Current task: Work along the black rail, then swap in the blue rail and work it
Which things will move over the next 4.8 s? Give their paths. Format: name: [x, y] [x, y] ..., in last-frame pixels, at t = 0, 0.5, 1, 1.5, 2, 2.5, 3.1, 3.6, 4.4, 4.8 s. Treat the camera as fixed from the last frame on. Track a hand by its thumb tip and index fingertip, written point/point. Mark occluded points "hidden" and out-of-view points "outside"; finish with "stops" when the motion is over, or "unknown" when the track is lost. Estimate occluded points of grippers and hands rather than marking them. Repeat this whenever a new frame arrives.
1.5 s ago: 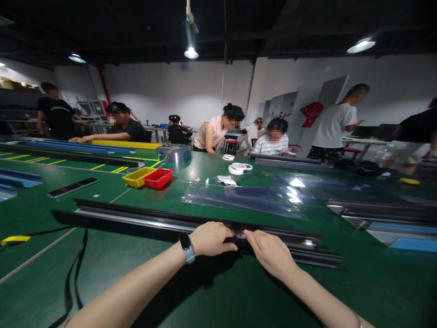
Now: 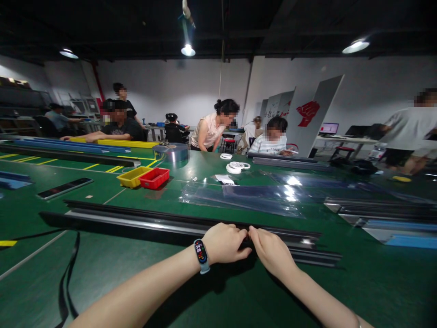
right hand: [252, 233]/[252, 242] [253, 236]/[250, 239] [255, 238]/[249, 236] [254, 235]/[251, 238] [253, 236]/[251, 238] [255, 238]/[249, 236] [255, 236]/[250, 236] [257, 237]/[250, 231] [255, 237]/[251, 236] [255, 237]/[250, 237]

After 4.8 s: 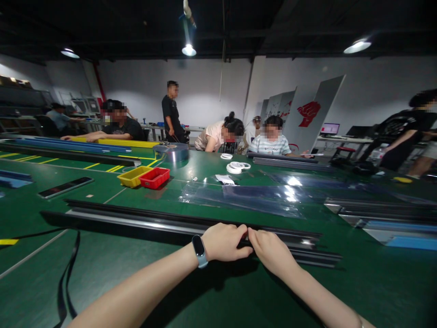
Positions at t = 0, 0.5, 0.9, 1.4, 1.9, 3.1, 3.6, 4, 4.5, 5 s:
long black rail: [174, 229] [175, 229] [175, 228] [175, 228] [175, 228] [174, 228] [174, 228] [174, 228] [159, 225] [158, 224]
left hand: [253, 251]/[245, 237] [253, 251]/[245, 238] [252, 249]/[245, 239] [251, 250]/[247, 238] [250, 249]/[246, 238] [251, 249]/[246, 240] [251, 250]/[247, 240] [251, 249]/[248, 240] [233, 248]/[227, 239] [244, 252]/[236, 240]

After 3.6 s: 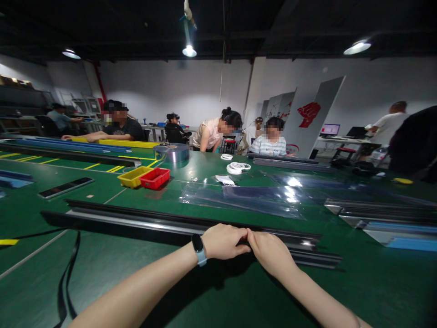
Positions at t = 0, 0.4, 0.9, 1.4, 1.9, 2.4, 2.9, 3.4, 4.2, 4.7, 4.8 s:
long black rail: [174, 229] [174, 229] [159, 225] stops
left hand: [251, 250]/[247, 240] [251, 250]/[248, 241] [233, 249]/[227, 240] [244, 252]/[236, 240] [243, 251]/[234, 242] [243, 250]/[237, 242] stops

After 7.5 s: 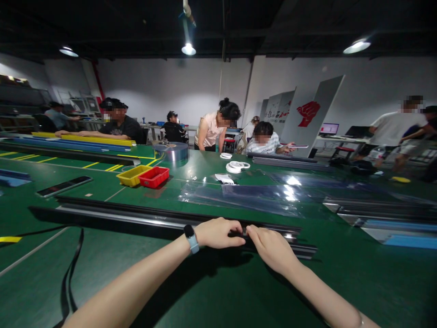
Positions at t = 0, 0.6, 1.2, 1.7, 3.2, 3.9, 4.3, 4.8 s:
long black rail: [156, 222] [157, 222] [158, 223] [142, 221] stops
left hand: [244, 244]/[244, 235] [244, 242]/[244, 235] [242, 242]/[240, 240] [228, 239]/[228, 237] [242, 240]/[241, 238] [242, 241]/[242, 237] [242, 241]/[243, 236] [242, 245]/[241, 237]

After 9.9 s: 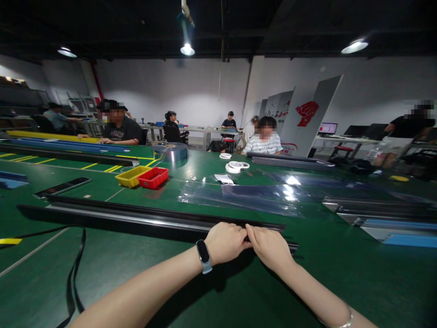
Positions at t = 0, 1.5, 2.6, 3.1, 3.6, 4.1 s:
long black rail: [143, 220] [131, 220] stops
left hand: [254, 246]/[246, 238] [242, 244]/[232, 237] [247, 244]/[236, 234] [247, 244]/[236, 234] [248, 245]/[237, 235] [248, 244]/[241, 233]

